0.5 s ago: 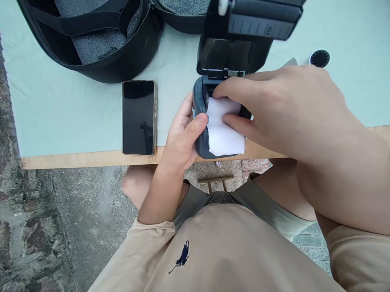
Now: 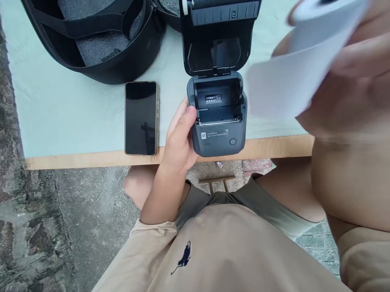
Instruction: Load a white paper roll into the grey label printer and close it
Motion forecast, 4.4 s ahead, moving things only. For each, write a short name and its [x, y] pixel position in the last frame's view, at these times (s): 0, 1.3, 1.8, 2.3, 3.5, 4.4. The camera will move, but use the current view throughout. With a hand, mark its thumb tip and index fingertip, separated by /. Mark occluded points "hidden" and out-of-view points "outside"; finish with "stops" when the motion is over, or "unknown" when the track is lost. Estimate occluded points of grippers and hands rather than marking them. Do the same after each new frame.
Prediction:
thick white paper roll: [323, 36] [259, 101] stops
thin white paper roll with wide black core: hidden [309, 65] [300, 46] [268, 63] [212, 109] [221, 113]
left hand: [191, 101]/[210, 95] [194, 101]/[211, 91] [191, 105]/[208, 95] [193, 105]/[209, 92] [211, 121]/[207, 95] [221, 138]/[207, 94]
right hand: [300, 55]/[275, 55] [293, 82]/[297, 46] [311, 37]/[292, 25] [275, 81]/[274, 11] [222, 137]/[224, 130] [258, 56]/outside

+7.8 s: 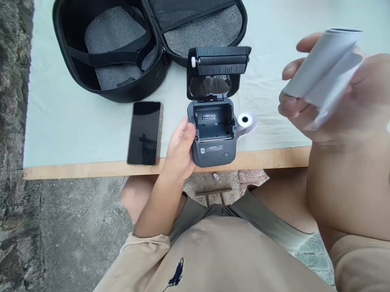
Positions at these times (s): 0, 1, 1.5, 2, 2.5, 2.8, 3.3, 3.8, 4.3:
thick white paper roll: [245, 122] [245, 122] [245, 122] [236, 118] [220, 121] [216, 123] [212, 130] stops
left hand: [191, 119]/[210, 113] [192, 116]/[209, 106] [188, 115]/[209, 106] [193, 122]/[210, 111] [198, 125]/[210, 114] [195, 122]/[209, 113] [208, 132]/[205, 116] [208, 140]/[201, 116] [212, 144]/[203, 117]

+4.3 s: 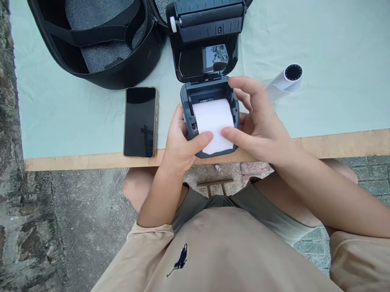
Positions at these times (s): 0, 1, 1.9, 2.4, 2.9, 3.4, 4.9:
grey label printer: [210, 112] [213, 117] [217, 121] [215, 119] [214, 117] [214, 118] [216, 115]
thick white paper roll: [213, 118] [217, 143] [221, 150] [216, 149] [217, 119] [217, 118] [331, 68]
left hand: [211, 133]/[202, 102] [216, 134]/[206, 108] [182, 105]/[207, 96] [179, 102]/[206, 100] [195, 113]/[205, 95] [197, 111]/[208, 97] [193, 104]/[208, 91]
right hand: [224, 135]/[227, 84] [231, 131]/[219, 105] [233, 120]/[228, 77] [229, 143]/[229, 74] unknown

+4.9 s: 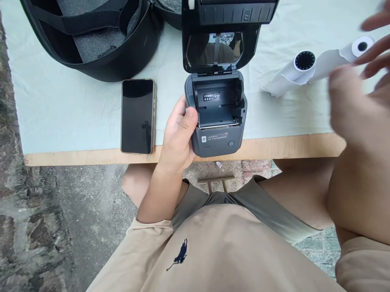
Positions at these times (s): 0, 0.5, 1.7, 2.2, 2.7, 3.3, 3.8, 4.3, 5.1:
grey label printer: [216, 109] [214, 112] [215, 110] [213, 112] [211, 110] [208, 106] [210, 108] [217, 109] [218, 118]
thin white paper roll with wide black core: [295, 71] [284, 80] [288, 58] [222, 101] [213, 111] [210, 109] [215, 112] [223, 119] [221, 150]
left hand: [190, 97]/[207, 82] [189, 102]/[205, 86] [192, 105]/[208, 94] [197, 111]/[209, 93] [188, 106]/[204, 94] [212, 136]/[194, 93] [212, 135]/[196, 93] [219, 143]/[201, 88] [202, 131]/[199, 94]
right hand: [327, 78]/[370, 6] [269, 93]/[296, 34] unknown

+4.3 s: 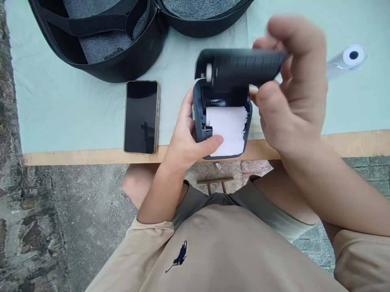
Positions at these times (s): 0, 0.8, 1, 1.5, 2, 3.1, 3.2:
grey label printer: [222, 109] [222, 118] [222, 120] [222, 115] [223, 116] [223, 115] [221, 114]
thin white paper roll with wide black core: [226, 120] [225, 150] [224, 151] [226, 145] [225, 146] [228, 111] [231, 109]
left hand: [224, 142]/[206, 90] [208, 130]/[204, 95] [210, 127]/[212, 104] [170, 106]/[208, 96] [171, 105]/[211, 97] [204, 112]/[216, 99] [201, 112]/[214, 100]
right hand: [261, 92]/[265, 29] [231, 137]/[235, 72] [230, 141]/[234, 80] [235, 120]/[235, 68] [234, 143]/[236, 62] [231, 119]/[228, 104] [237, 119]/[233, 98]

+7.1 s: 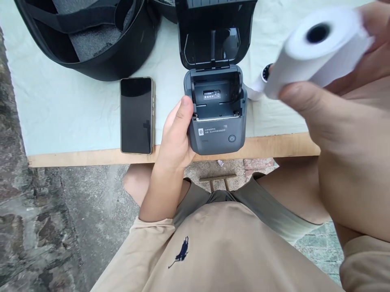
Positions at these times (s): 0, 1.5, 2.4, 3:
grey label printer: [216, 106] [215, 107] [212, 105] [200, 106]
thick white paper roll: hidden [217, 107] [214, 112] [202, 114]
left hand: [180, 94]/[214, 86] [204, 110]/[206, 94] [215, 131]/[201, 90] [206, 140]/[188, 88]

